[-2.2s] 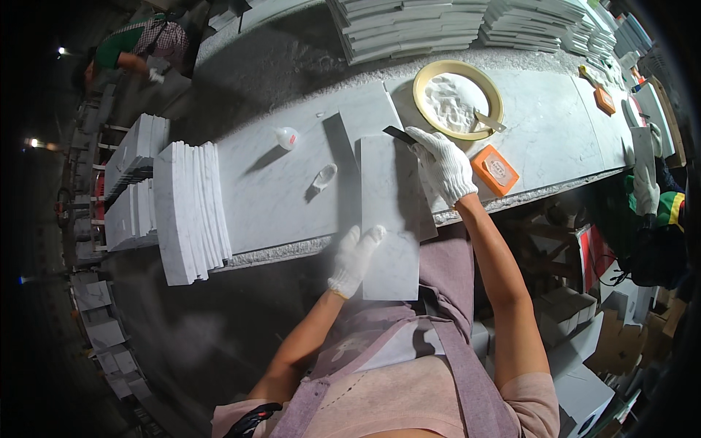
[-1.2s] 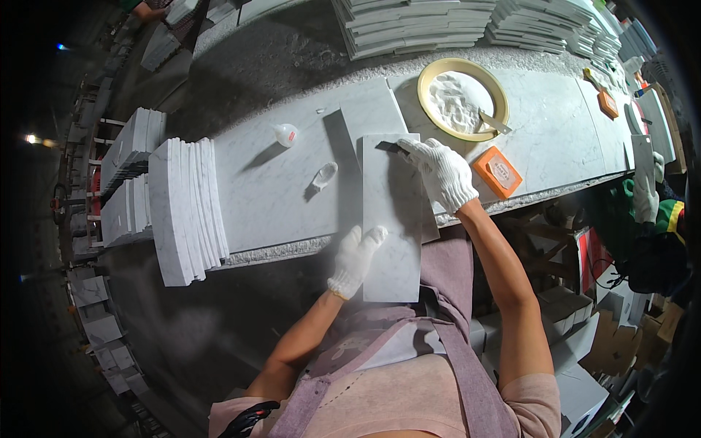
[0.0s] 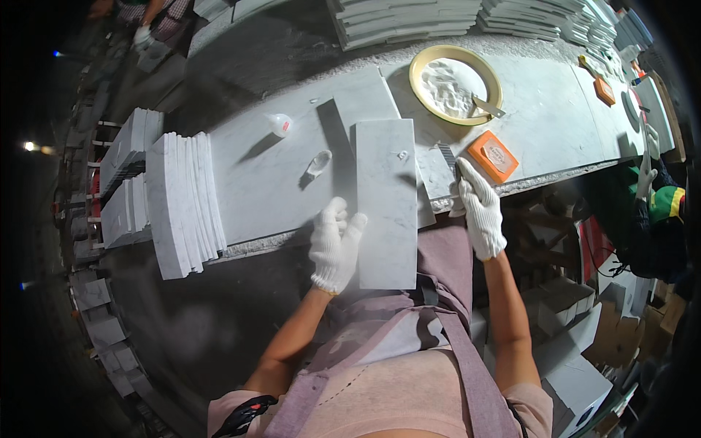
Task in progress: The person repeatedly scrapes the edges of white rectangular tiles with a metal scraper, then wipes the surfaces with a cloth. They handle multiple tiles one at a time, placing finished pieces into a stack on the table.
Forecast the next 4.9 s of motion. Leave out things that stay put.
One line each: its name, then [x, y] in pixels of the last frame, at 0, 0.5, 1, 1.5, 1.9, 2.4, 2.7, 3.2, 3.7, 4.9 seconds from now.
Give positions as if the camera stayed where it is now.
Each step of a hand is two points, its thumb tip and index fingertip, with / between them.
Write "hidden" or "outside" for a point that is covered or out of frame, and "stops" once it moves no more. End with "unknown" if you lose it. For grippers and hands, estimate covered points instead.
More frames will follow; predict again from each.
flat metal scraper blade: [448, 157] [406, 178] [387, 198] [398, 200] stops
flat metal scraper blade: [489, 107] [489, 107] [484, 104] [439, 176] [388, 196] [388, 199] [380, 213] [378, 218] [385, 205] [388, 207]
left hand: [361, 217]/[343, 203] [419, 205]/[417, 205] [392, 223]/[392, 221] [394, 223]/[393, 224] [392, 220]/[390, 226] [390, 222]/[389, 223] [380, 229]/[378, 228] [383, 228]/[379, 225] stops
right hand: [458, 178]/[456, 158] [422, 211]/[422, 179] [494, 110]/[500, 99] [455, 194]/[452, 186] [408, 218]/[402, 197] [411, 222]/[405, 205] [406, 228]/[397, 211] [413, 233]/[396, 217] [410, 222]/[402, 206] [414, 233]/[397, 217]

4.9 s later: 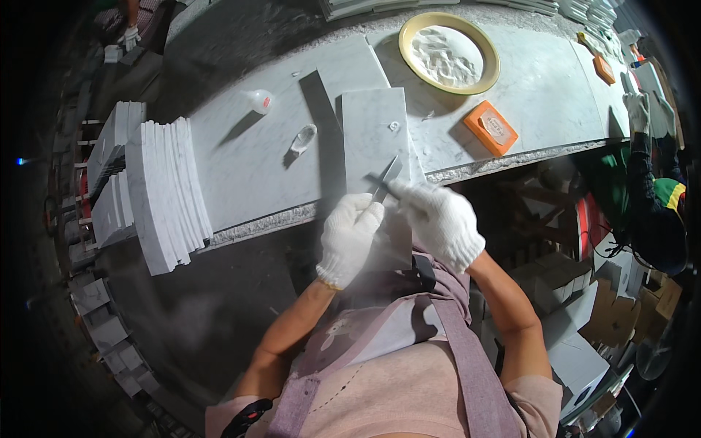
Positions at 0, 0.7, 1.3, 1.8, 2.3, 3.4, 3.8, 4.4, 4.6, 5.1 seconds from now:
flat metal scraper blade: [387, 178] [381, 188] [382, 187] [384, 183] [386, 181] [386, 182] [390, 178] [356, 149] [400, 176] [364, 128]
flat metal scraper blade: [379, 183] [382, 171] [392, 165] [390, 167] [399, 160] [402, 167] [389, 186] [409, 156] [407, 149] [460, 149]
left hand: [377, 206]/[371, 199] [378, 204]/[375, 203] [377, 203]/[375, 201] [377, 203]/[374, 199] [378, 201]/[375, 199] [375, 209]/[378, 194] [372, 205]/[373, 190] [351, 175]/[342, 158] [369, 192]/[366, 177] [355, 153]/[347, 136]
right hand: [408, 210]/[390, 193] [403, 197]/[396, 177] [402, 200]/[392, 179] [407, 200]/[394, 178] [409, 194]/[403, 174] [423, 198]/[408, 179] [414, 204]/[403, 182] [420, 183]/[433, 152] [425, 177]/[433, 151] [469, 157]/[450, 138]

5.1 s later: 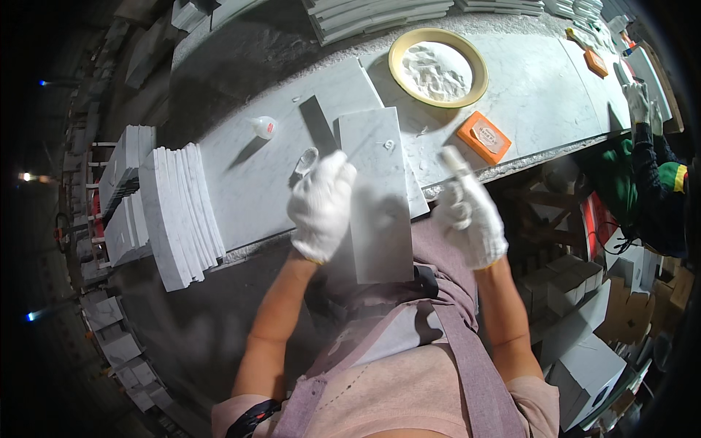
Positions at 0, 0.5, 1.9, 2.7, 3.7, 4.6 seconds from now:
white rectangular marble tile: [376, 193] [376, 193] [375, 195] [378, 197] [380, 203] [382, 208]
flat metal scraper blade: [359, 149] hidden [401, 73] stops
flat metal scraper blade: [449, 162] [476, 86] stops
small folded gray cloth pad: [307, 161] [307, 161] [307, 161] [370, 116] [381, 176] [394, 153]
left hand: [353, 172]/[345, 158] [403, 66]/[388, 69] [326, 219]/[326, 199] [358, 133]/[364, 123] [373, 185]/[370, 185] [384, 159]/[384, 161]
right hand: [460, 168]/[442, 152] [490, 91]/[489, 88] [424, 241]/[412, 242] [401, 248]/[397, 240] [455, 231]/[452, 218] [419, 234]/[408, 229]

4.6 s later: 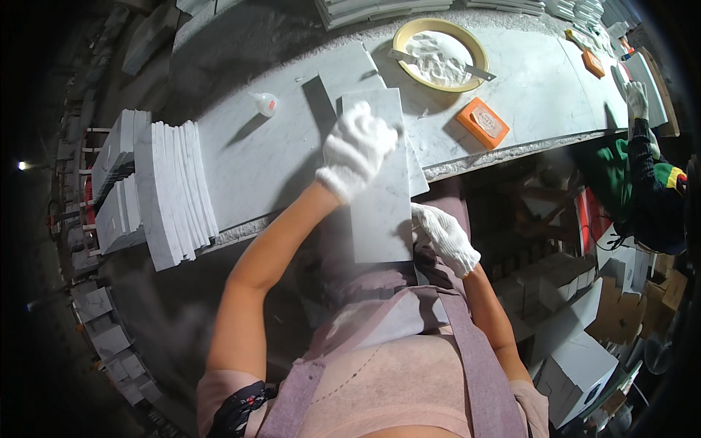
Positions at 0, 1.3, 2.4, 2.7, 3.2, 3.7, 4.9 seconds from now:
white rectangular marble tile: [381, 186] [376, 176] [200, 190] [150, 201] [156, 196] [156, 201] [149, 197]
small folded gray cloth pad: [396, 130] hidden [312, 164] stops
left hand: [385, 138]/[385, 140] [317, 142]/[301, 140] [178, 210]/[183, 205] [126, 199]/[138, 196] [135, 192]/[145, 196] [144, 189]/[135, 180] [400, 148]/[399, 115]
right hand: [418, 214]/[407, 210] [400, 219]/[389, 224] [347, 278]/[336, 276] [369, 241]/[363, 239] [369, 236]/[365, 235] [363, 238]/[362, 235] [430, 208]/[427, 215]

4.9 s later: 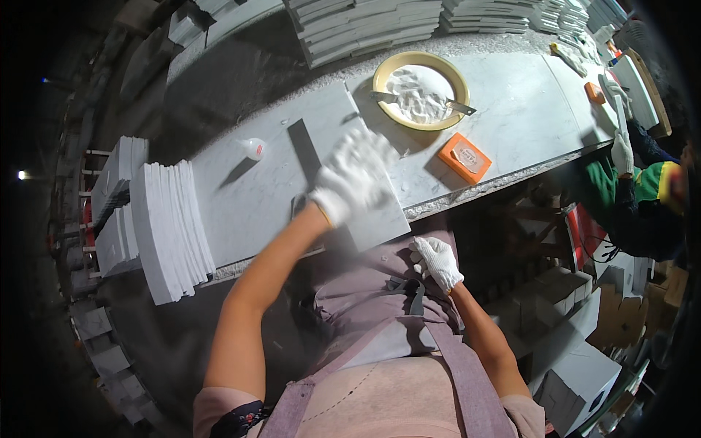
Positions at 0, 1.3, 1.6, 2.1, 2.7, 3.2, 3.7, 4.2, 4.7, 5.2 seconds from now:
white rectangular marble tile: [361, 197] [355, 173] [355, 172] [354, 199] [355, 201] [355, 195] stops
flat metal scraper blade: [386, 97] [386, 97] [386, 97] [386, 97] [386, 97] [386, 97] [386, 97] [386, 97] [412, 103] [439, 109]
flat metal scraper blade: [460, 107] [460, 107] [460, 107] [460, 107] [460, 107] [460, 107] [455, 105] [459, 85] stops
left hand: [384, 188]/[382, 154] [361, 244]/[361, 251] [366, 239]/[364, 251] [353, 269]/[357, 270] [366, 275]/[354, 284] [360, 271]/[358, 274] [363, 287]/[352, 284] [366, 287]/[351, 286] [367, 292]/[352, 286] [372, 290]/[360, 288]
right hand: [416, 242]/[414, 249] [404, 220]/[395, 234] [404, 220]/[394, 233] [393, 257]/[388, 269] [396, 262]/[393, 268] [464, 192]/[460, 193] [468, 108]/[467, 104] [464, 76]/[468, 63] [379, 106]/[380, 94] [455, 114]/[453, 109]

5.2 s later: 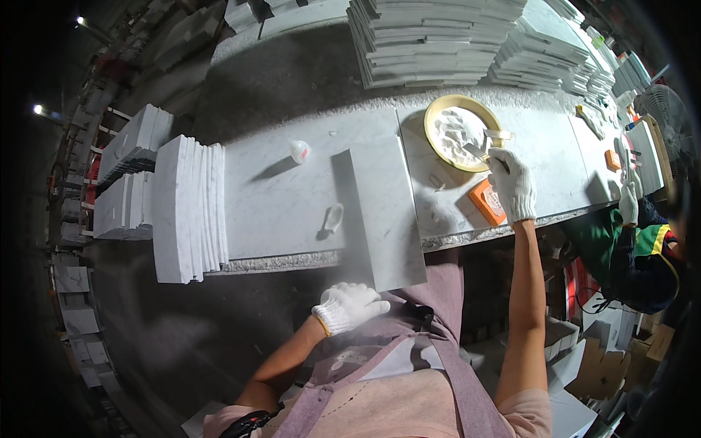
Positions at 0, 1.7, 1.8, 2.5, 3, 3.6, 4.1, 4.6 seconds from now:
flat metal scraper blade: [478, 153] [458, 155] [457, 154] [455, 153] [399, 165] [392, 161] [434, 211] [434, 224]
left hand: [386, 308]/[372, 305] [385, 311]/[371, 308] [386, 311]/[371, 308] [387, 311]/[371, 306] [386, 311]/[369, 306] [384, 310]/[370, 304] [311, 192]/[297, 181] [306, 148]/[287, 147]
right hand: [491, 160]/[490, 155] [471, 163]/[470, 159] [470, 162]/[469, 158] [468, 157]/[463, 159] [415, 172]/[413, 166] [407, 171]/[408, 159] [440, 229]/[433, 228] [442, 241]/[435, 242]

